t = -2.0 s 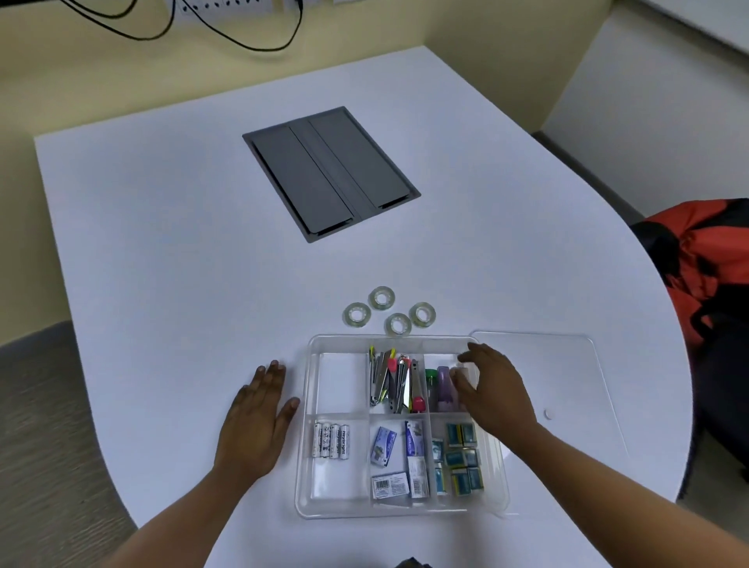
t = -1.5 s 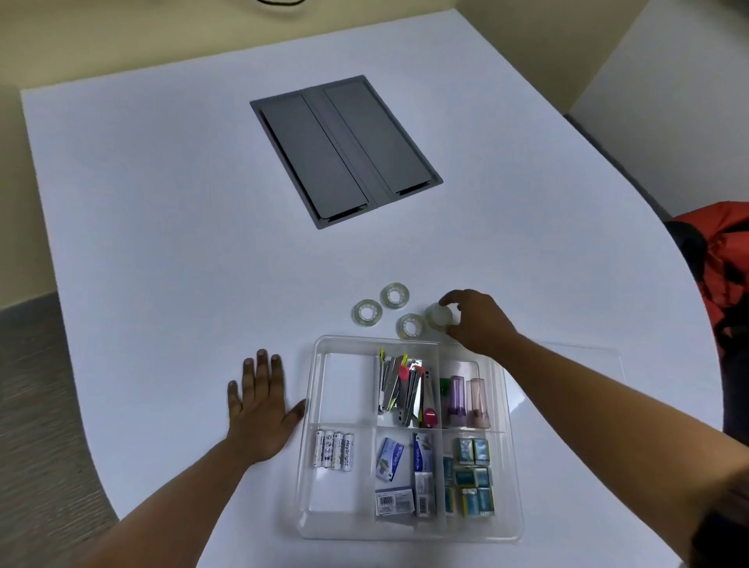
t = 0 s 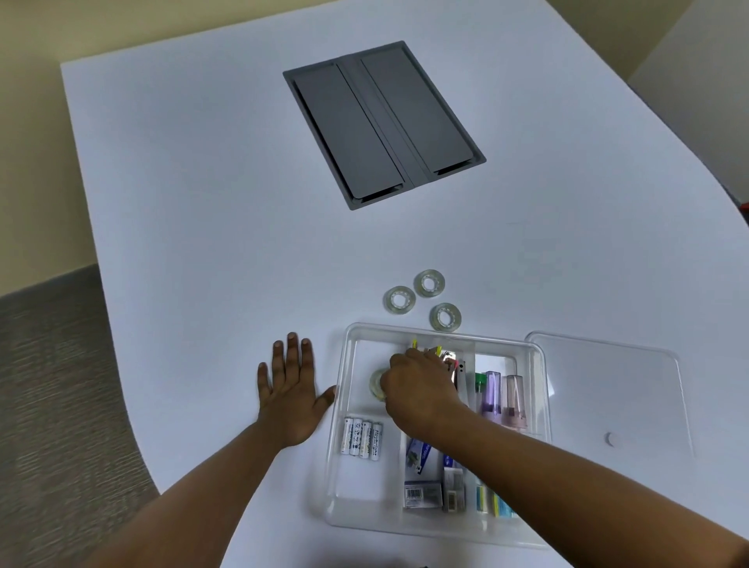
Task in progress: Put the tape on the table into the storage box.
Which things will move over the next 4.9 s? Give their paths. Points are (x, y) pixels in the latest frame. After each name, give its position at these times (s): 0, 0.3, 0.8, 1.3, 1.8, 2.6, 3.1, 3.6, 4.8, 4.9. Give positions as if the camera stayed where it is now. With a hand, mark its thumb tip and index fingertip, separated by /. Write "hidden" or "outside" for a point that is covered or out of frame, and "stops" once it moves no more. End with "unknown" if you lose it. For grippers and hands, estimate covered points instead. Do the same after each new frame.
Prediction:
clear tape roll: (445, 317) (445, 317) (447, 317) (443, 310) (381, 364) (387, 369) stops
clear tape roll: (399, 300) (399, 300) (399, 300) (399, 300) (399, 300) (399, 300) (401, 298) (403, 285) (372, 355) (370, 362)
left hand: (336, 383)/(297, 341) (335, 384)/(297, 341) (332, 384)/(299, 341) (332, 384)/(298, 341) (335, 383)/(299, 341) (321, 360)/(298, 336) (411, 306)/(390, 274) (414, 305)/(396, 283) (421, 325)/(405, 291) (433, 313)/(424, 279)
right hand: (404, 396)/(400, 395) (400, 397)/(385, 392) (447, 318)/(450, 299) (435, 317)/(459, 304) (390, 379)/(385, 369) (454, 365)/(469, 329) (480, 367)/(502, 323) stops

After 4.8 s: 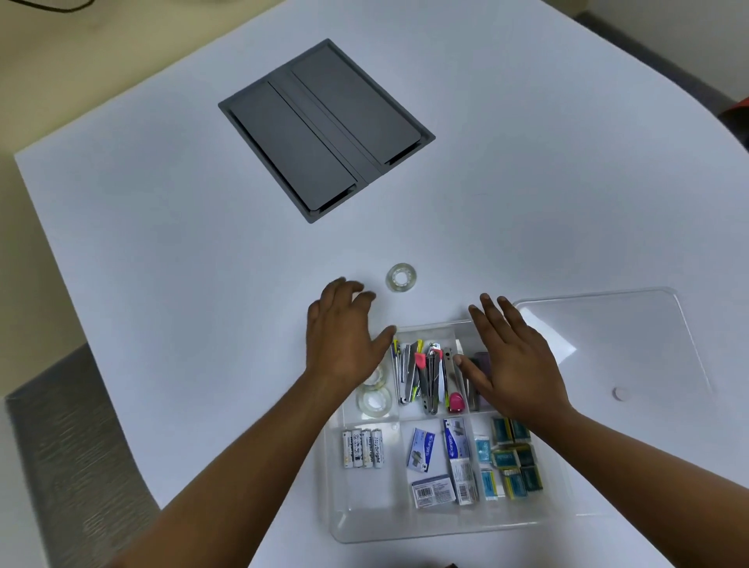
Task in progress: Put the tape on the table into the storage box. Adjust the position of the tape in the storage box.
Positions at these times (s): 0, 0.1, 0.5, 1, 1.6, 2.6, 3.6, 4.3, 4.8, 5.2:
clear tape roll: (354, 365) (352, 372) (352, 372) (352, 372) (352, 372) (352, 372) (370, 372) (371, 366) (352, 359) (354, 361)
clear tape roll: (401, 278) (401, 278) (403, 277) (399, 278) (355, 389) (356, 401) stops
left hand: (391, 325)/(370, 294) (403, 310)/(388, 277) (396, 295)/(400, 280) (397, 292)/(398, 281) (365, 407)/(363, 394) (323, 442)/(289, 403) stops
right hand: (460, 351)/(476, 305) (460, 351)/(476, 304) (461, 351)/(477, 303) (461, 351)/(477, 304) (461, 351)/(475, 308) (388, 398)/(377, 381) (380, 388)/(377, 371) (392, 386)/(388, 387) (369, 370)/(362, 368) (391, 378)/(376, 364)

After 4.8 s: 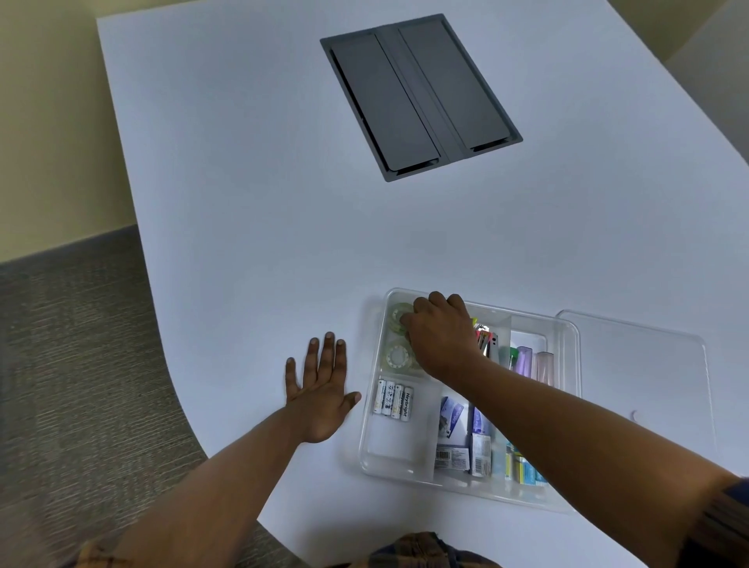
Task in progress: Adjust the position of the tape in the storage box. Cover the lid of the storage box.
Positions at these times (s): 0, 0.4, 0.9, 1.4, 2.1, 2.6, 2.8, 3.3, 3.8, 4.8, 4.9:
clear tape roll: (397, 355) (397, 355) (396, 357) (417, 346) (411, 360) stops
clear plastic box lid: (635, 416) (635, 416) (635, 416) (635, 416) (635, 416) (635, 416) (635, 416) (635, 416) (641, 420) (625, 298) (630, 291)
left hand: (355, 389)/(336, 342) (355, 391)/(337, 343) (355, 390)/(336, 342) (356, 392)/(337, 343) (356, 391)/(336, 341) (356, 392)/(335, 343) (355, 389)/(335, 341) (354, 375)/(327, 335) (470, 413)/(460, 368) (469, 312)/(446, 274) (452, 296)/(425, 254)
right hand: (420, 331)/(412, 328) (441, 343)/(428, 327) (401, 351)/(412, 339) (430, 329)/(431, 322) (416, 353)/(424, 341) (429, 365)/(410, 342) (416, 366)/(413, 341) (578, 417)/(580, 398) (541, 504)/(611, 440) outside outside

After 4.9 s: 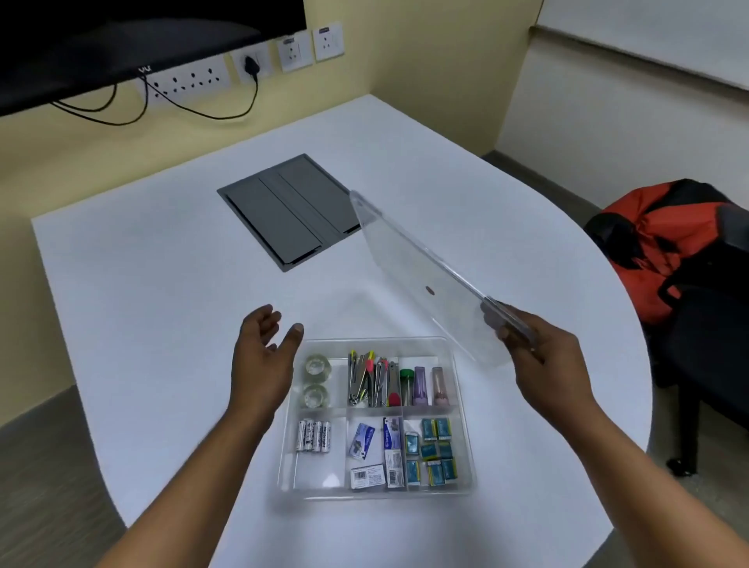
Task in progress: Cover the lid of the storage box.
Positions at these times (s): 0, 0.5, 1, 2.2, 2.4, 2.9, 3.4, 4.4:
clear plastic box lid: (429, 289) (381, 319) (382, 400) (388, 396) stops
left hand: (298, 325)/(275, 304) (271, 314)/(268, 298) (280, 403)/(285, 408) (316, 425)/(307, 420) (321, 429)/(298, 377) (326, 489)/(318, 388) (331, 489)/(315, 381) (318, 421)/(310, 334)
right hand: (502, 332)/(489, 304) (497, 277)/(489, 253) (445, 353)/(468, 332) (428, 410)/(452, 351) (465, 459)/(445, 360) (482, 462)/(448, 361) (481, 462)/(445, 351) (453, 404)/(449, 319)

